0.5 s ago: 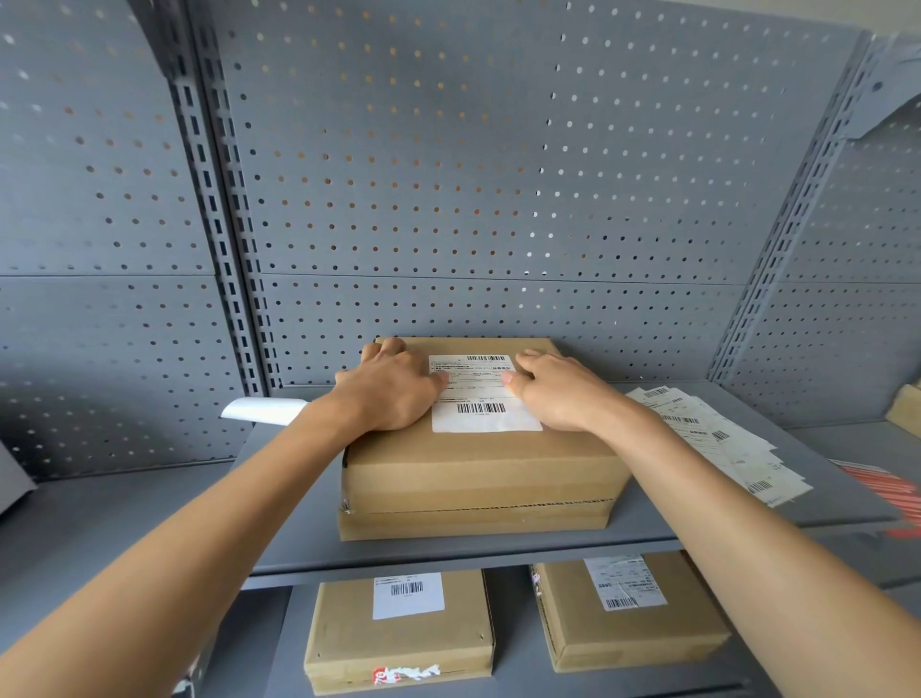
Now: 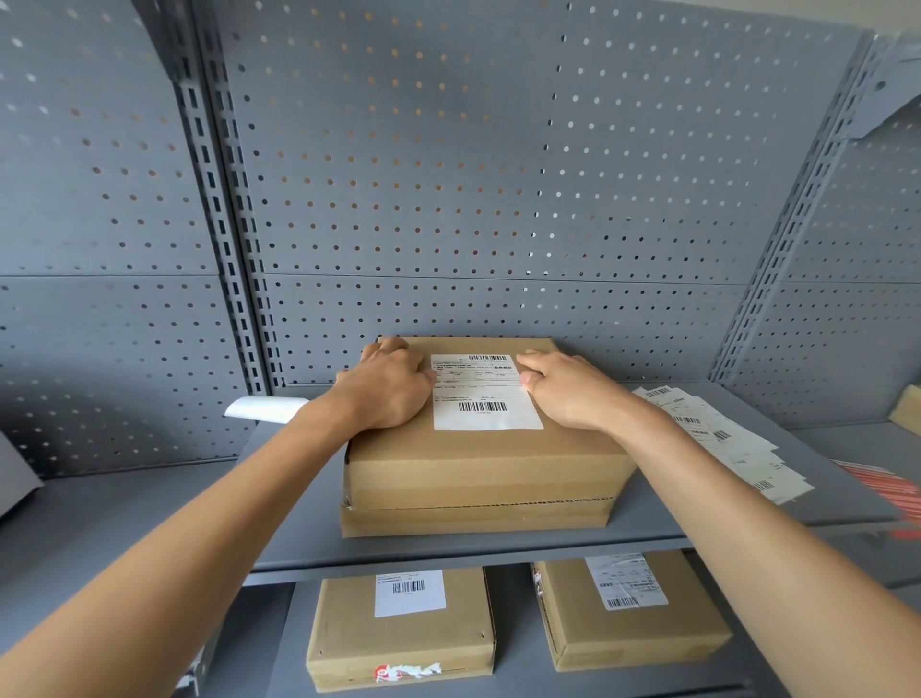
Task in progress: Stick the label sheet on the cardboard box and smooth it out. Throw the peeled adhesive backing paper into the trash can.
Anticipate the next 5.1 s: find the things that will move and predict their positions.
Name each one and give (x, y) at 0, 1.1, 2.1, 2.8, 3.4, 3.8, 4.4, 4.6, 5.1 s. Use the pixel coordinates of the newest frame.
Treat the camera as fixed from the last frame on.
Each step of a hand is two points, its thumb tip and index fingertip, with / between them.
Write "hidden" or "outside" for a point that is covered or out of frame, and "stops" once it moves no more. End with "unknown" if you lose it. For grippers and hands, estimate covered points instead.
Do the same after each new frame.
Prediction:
left hand: (426, 366)/(424, 373) (457, 385)/(437, 366) (485, 402)/(442, 362) (454, 400)/(442, 366) (439, 401)/(441, 370) (425, 402)/(438, 374) (350, 357)/(361, 355) (292, 343)/(305, 345) (206, 349)/(227, 353)
right hand: (531, 369)/(525, 366) (511, 384)/(516, 370) (500, 396)/(543, 402) (525, 399)/(546, 370) (548, 401)/(546, 376) (567, 403)/(546, 380) (503, 374)/(480, 353) (437, 362)/(419, 343) (328, 351)/(314, 332)

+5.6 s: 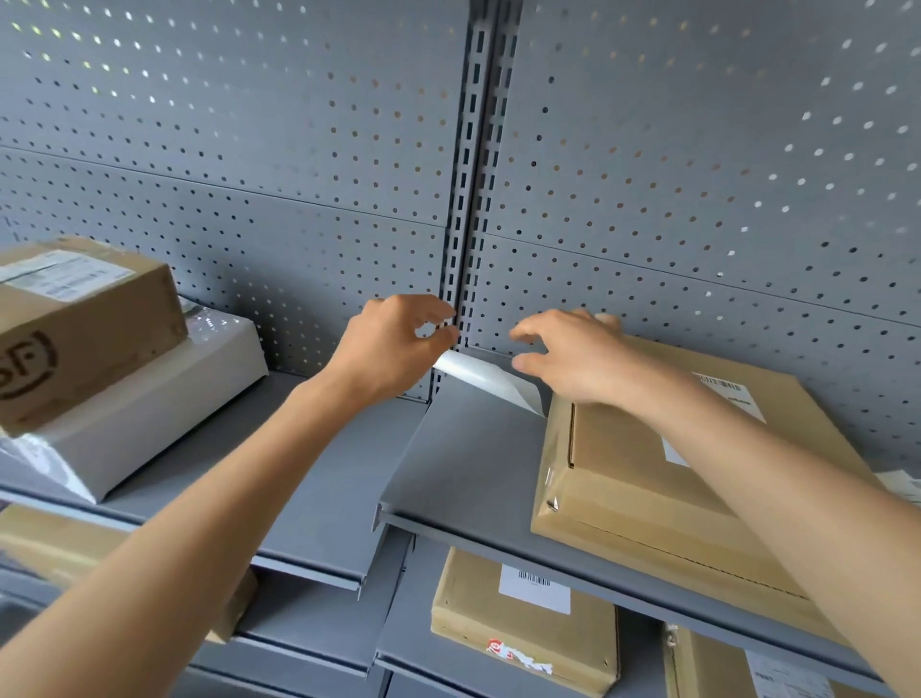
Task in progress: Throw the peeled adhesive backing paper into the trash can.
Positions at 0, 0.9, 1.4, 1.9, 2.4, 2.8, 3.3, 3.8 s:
curled white backing paper: (491, 379) (479, 378) (431, 350) (181, 353) outside outside outside outside
left hand: (451, 325)/(455, 314) (447, 370)/(464, 362) (397, 340)/(408, 333) (139, 350)/(145, 319) outside outside outside outside
right hand: (513, 348)/(508, 325) (516, 395)/(533, 390) (477, 353)/(474, 354) (268, 332)/(254, 333) outside outside outside outside

